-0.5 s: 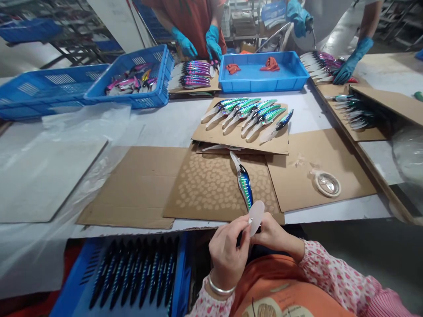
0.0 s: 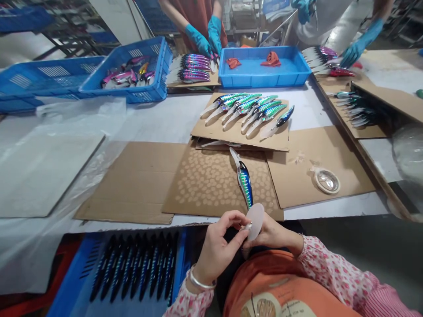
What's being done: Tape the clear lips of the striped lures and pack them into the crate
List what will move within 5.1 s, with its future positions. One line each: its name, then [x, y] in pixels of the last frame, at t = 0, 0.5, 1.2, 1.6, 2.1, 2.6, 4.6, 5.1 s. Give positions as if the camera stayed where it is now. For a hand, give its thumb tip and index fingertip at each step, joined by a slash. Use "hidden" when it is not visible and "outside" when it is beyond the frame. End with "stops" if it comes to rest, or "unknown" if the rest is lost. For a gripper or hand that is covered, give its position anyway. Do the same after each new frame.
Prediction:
blue-green striped lure with clear lip: [251, 233] [252, 239] [249, 241] [248, 240] [245, 241] [193, 279] outside outside
left hand: [246, 229]/[246, 221] [248, 234]/[242, 215] [242, 235]/[244, 226] [241, 238]/[247, 226] [237, 238]/[237, 229] [169, 281]/[205, 249] [162, 295]/[161, 290] [168, 301]/[162, 299]
right hand: [244, 252]/[246, 241] [247, 261]/[248, 244] [245, 260]/[241, 245] [241, 256]/[239, 245] [238, 261]/[232, 245] [206, 296]/[187, 286] [244, 262]/[241, 254] [245, 260]/[242, 252]

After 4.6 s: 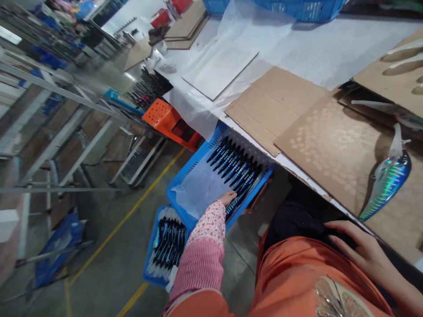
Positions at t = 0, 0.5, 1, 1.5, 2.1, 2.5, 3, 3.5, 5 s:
blue-green striped lure with clear lip: [231, 205] [235, 204] [235, 204] [235, 204] [221, 208] [221, 209] [222, 208] [225, 208] [230, 206]
left hand: [241, 190]/[239, 187] [237, 195]/[233, 191] [246, 182]/[236, 173] [241, 191]/[235, 177] [236, 192]/[231, 189] [236, 192]/[233, 189] [237, 191]/[234, 188] [241, 186]/[238, 184] [250, 185]/[247, 184]
right hand: [332, 238]/[326, 227] [333, 237]/[327, 227] [331, 237]/[324, 227] [333, 238]/[327, 227] [330, 239]/[324, 229] [325, 237]/[319, 228] [321, 236]/[315, 228] [316, 237]/[310, 230] [309, 239]/[304, 232]

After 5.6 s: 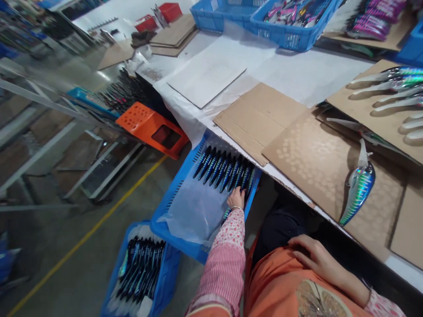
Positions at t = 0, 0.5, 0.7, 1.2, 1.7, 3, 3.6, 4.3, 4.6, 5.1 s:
blue-green striped lure with clear lip: [359, 187] [359, 187] [359, 187] [359, 187] [364, 177] [380, 214] [353, 212] [382, 231] [378, 228] [345, 220]
left hand: [244, 191]/[240, 188] [241, 198]/[237, 192] [237, 202]/[233, 197] [237, 185]/[233, 181] [378, 182]/[354, 156] [414, 242]/[391, 220] [390, 232]/[363, 212] [380, 235]/[363, 217] [374, 232]/[356, 212] [368, 236]/[353, 220]
right hand: [294, 252]/[289, 246] [297, 252]/[293, 247] [299, 252]/[293, 246] [304, 242]/[305, 250] outside outside outside outside outside [414, 234]/outside

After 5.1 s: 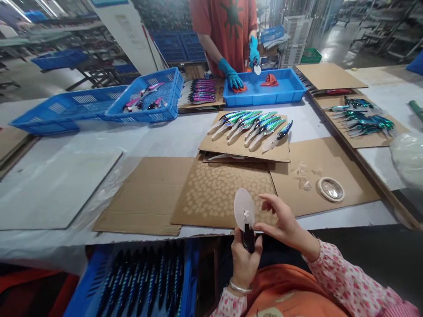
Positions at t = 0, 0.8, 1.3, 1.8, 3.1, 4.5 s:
blue-green striped lure with clear lip: [249, 235] [254, 245] [250, 243] [252, 241] [258, 253] [251, 254]
left hand: [260, 237]/[251, 231] [246, 231]/[247, 229] [233, 229]/[239, 218] [243, 232]/[234, 223] [252, 241]/[245, 224] [241, 245]/[247, 243]
right hand: [255, 228]/[255, 199] [251, 264]/[251, 250] [243, 256]/[249, 246] [239, 252]/[245, 244] [246, 273]/[246, 252] [244, 268]/[245, 260]

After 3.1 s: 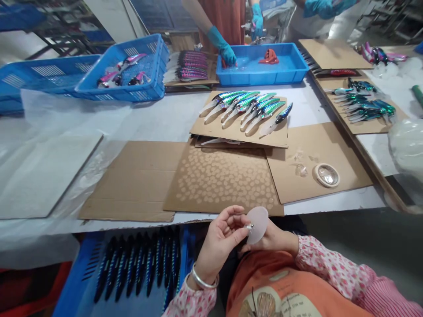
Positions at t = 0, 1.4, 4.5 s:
left hand: [248, 228]/[241, 211] [237, 232]/[243, 230] [225, 183]/[218, 176]
right hand: [241, 257]/[242, 237] [239, 253]/[240, 245] [300, 169]/[299, 178]

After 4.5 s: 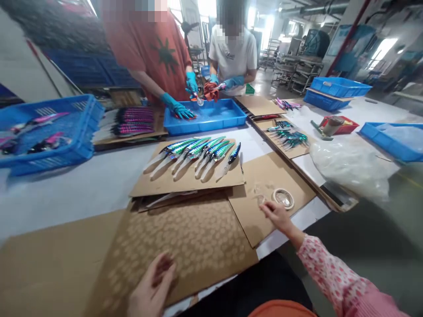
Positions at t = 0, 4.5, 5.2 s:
roll of white tape: [283, 199] [282, 196] [265, 189]
right hand: [258, 206]/[261, 214] [285, 194]/[284, 196] [267, 201]/[266, 200]

